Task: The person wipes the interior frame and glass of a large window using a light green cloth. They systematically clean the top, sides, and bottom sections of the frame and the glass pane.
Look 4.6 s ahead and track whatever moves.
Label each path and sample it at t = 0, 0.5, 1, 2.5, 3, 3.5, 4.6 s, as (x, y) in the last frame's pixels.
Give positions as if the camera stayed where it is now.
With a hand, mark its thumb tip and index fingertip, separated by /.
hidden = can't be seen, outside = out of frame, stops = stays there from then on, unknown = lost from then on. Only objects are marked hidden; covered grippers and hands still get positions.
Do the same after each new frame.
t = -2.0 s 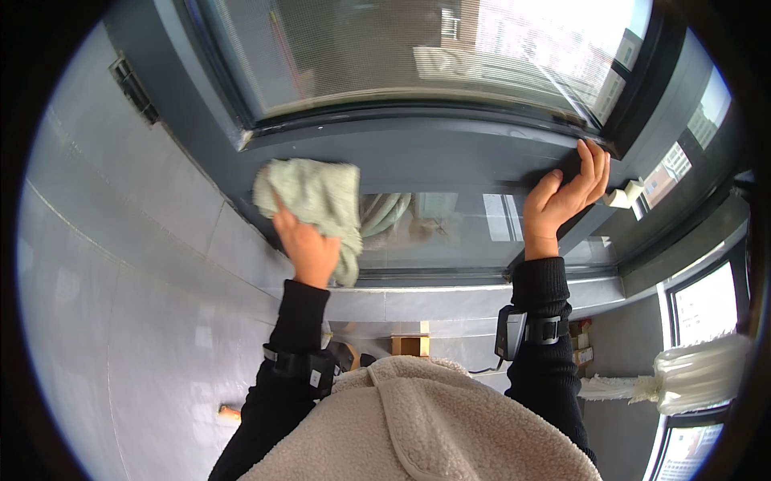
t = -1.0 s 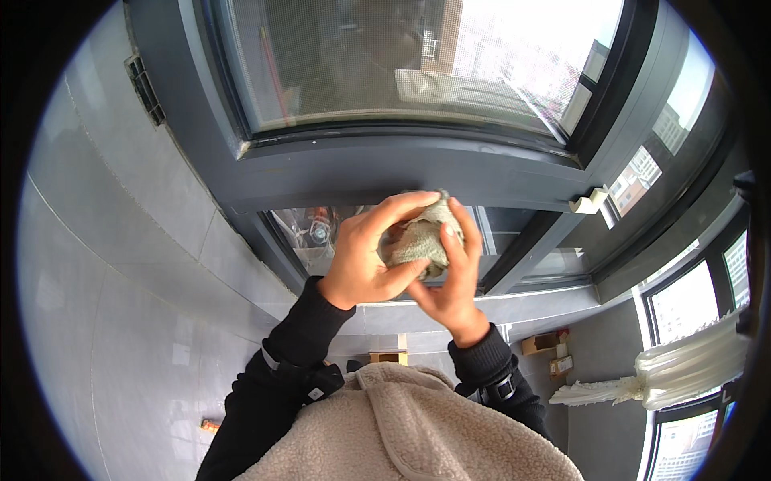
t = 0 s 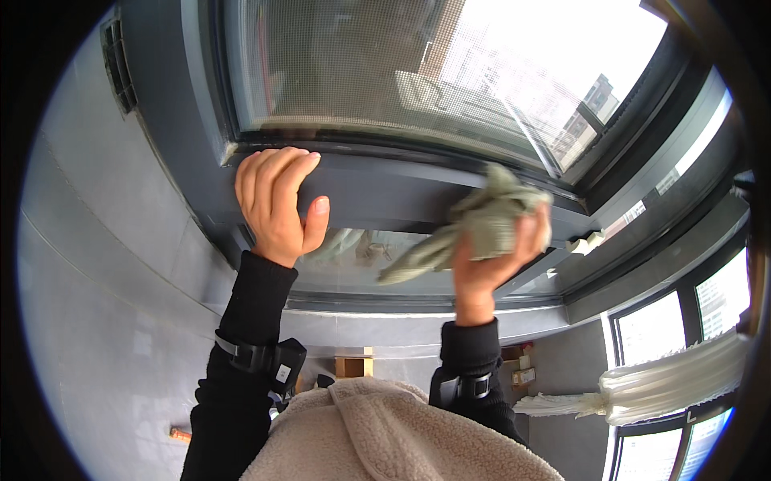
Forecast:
light green cloth: (484, 224) (392, 212) (495, 266) (487, 257) (418, 255) (475, 254) (494, 256)
left hand: (327, 193)/(318, 155) (324, 187)/(316, 157) (319, 184)/(309, 154) (315, 184)/(299, 153) (313, 181)/(297, 151) (318, 181)/(296, 151) (320, 184)/(300, 151)
right hand: (467, 219)/(521, 214) (375, 238)/(359, 206) (521, 249)/(545, 256) (496, 251)/(526, 253) (407, 271)/(418, 239) (455, 267)/(495, 250) (484, 262)/(514, 255)

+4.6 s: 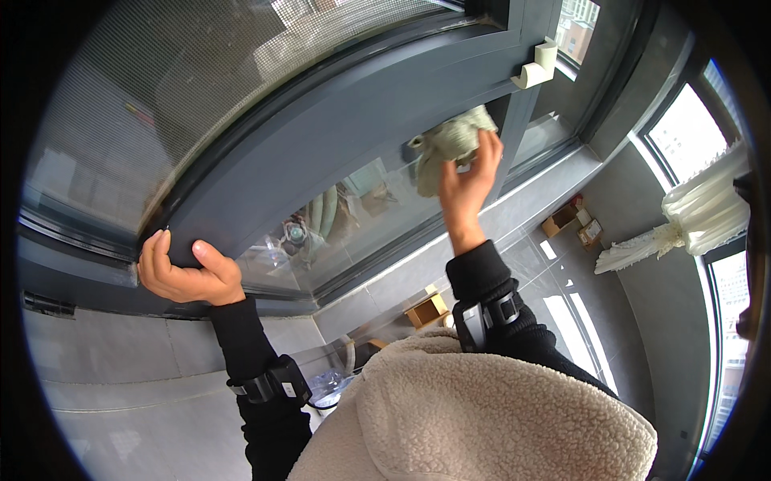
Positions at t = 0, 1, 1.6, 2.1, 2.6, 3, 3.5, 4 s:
light green cloth: (452, 144) (393, 173) (381, 197) (342, 220) (329, 245) (409, 188) (315, 244) (398, 195)
left hand: (192, 238)/(163, 229) (197, 231)/(169, 226) (203, 230)/(175, 221) (200, 229)/(180, 218) (205, 229)/(183, 216) (202, 229)/(183, 216) (206, 224)/(185, 215) (199, 232)/(183, 215)
right hand: (447, 157)/(472, 129) (390, 193)/(408, 161) (395, 201)/(397, 165) (352, 230)/(347, 198) (353, 242)/(333, 229) (409, 197)/(415, 165) (325, 280)/(305, 280) (398, 203)/(400, 176)

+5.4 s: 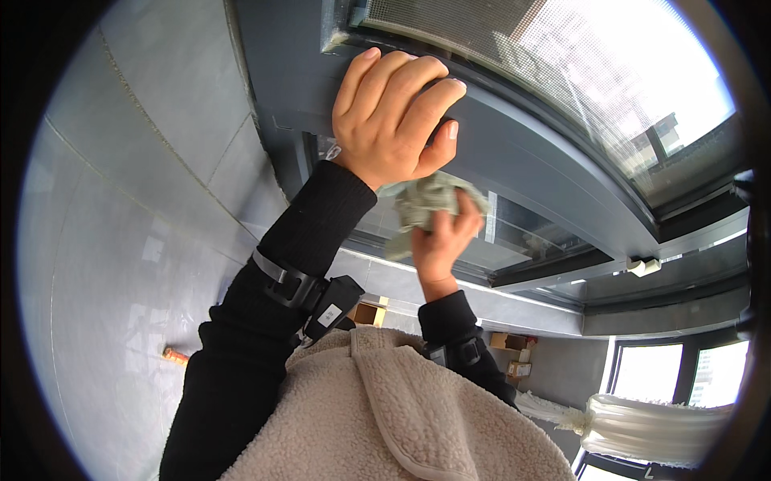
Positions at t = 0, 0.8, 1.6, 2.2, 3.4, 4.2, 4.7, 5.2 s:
light green cloth: (431, 203) (494, 222) (518, 238) (437, 241) (506, 230) (532, 243) (472, 237) (503, 226)
right hand: (430, 221)/(437, 206) (482, 227)/(507, 210) (506, 236)/(529, 234) (443, 254)/(441, 243) (502, 236)/(523, 225) (539, 245)/(556, 238) (473, 251)/(483, 238) (505, 227)/(535, 218)

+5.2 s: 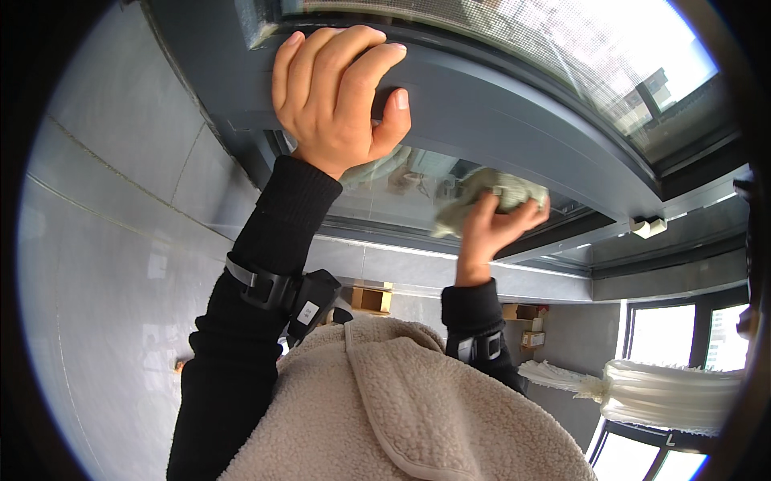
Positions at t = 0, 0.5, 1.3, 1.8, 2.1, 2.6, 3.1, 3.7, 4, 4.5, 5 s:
light green cloth: (492, 196) (495, 217) (458, 214) (496, 200) (449, 191) (508, 220) (444, 195) (492, 228) (533, 217) (473, 220) (470, 198)
right hand: (494, 197)/(526, 184) (503, 218)/(528, 202) (458, 222)/(466, 210) (507, 193)/(530, 193) (439, 208)/(452, 196) (520, 221)/(548, 210) (452, 211)/(464, 192) (508, 237)/(520, 216) (537, 216)/(557, 214) (490, 223)/(512, 206) (476, 208)/(492, 192)

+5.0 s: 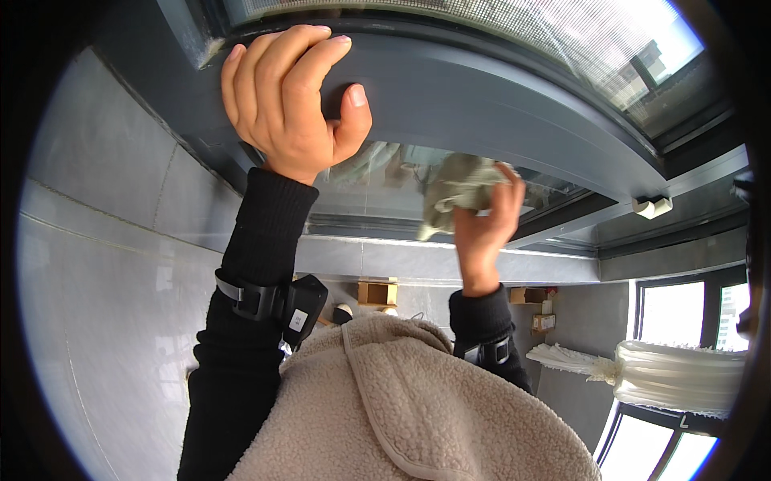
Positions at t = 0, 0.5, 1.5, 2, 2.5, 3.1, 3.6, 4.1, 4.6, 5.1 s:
light green cloth: (460, 188) (487, 220) (482, 216) (456, 188) (488, 210) (422, 188) (480, 210) (449, 187) (459, 221) (491, 197)
right hand: (468, 196)/(483, 179) (504, 221)/(517, 203) (494, 221)/(511, 205) (463, 204)/(468, 193) (515, 213)/(530, 196) (433, 202)/(432, 183) (495, 215)/(511, 195) (454, 201)/(465, 188) (479, 223)/(497, 205) (501, 196)/(531, 186)

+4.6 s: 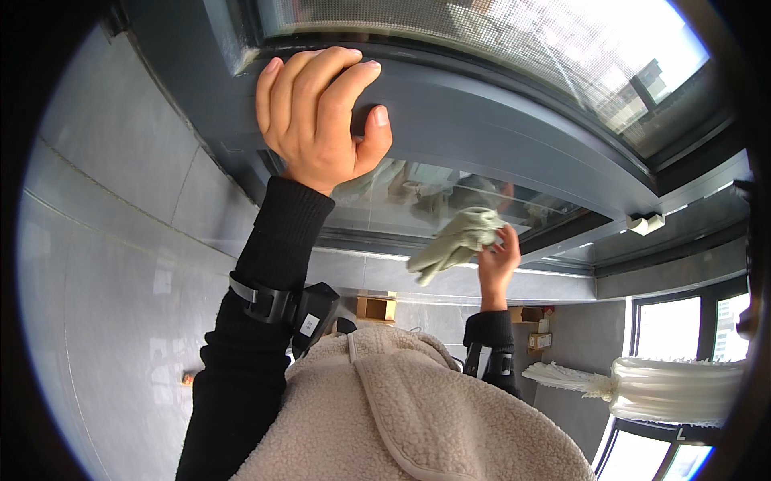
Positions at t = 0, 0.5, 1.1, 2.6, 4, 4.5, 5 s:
light green cloth: (460, 238) (492, 215) (443, 242) (310, 255) (493, 293) (484, 278) (529, 288)
left hand: (379, 100)/(374, 65) (382, 99)/(375, 63) (337, 209)/(336, 172) (322, 270)/(303, 246) (490, 295)/(487, 281) (431, 292)/(432, 278) (471, 298)/(489, 287)
right hand: (479, 240)/(496, 223) (501, 214)/(530, 205) (457, 243)/(469, 226) (422, 404)/(426, 403) (463, 322)/(486, 314) (449, 288)/(466, 271) (513, 288)/(530, 283)

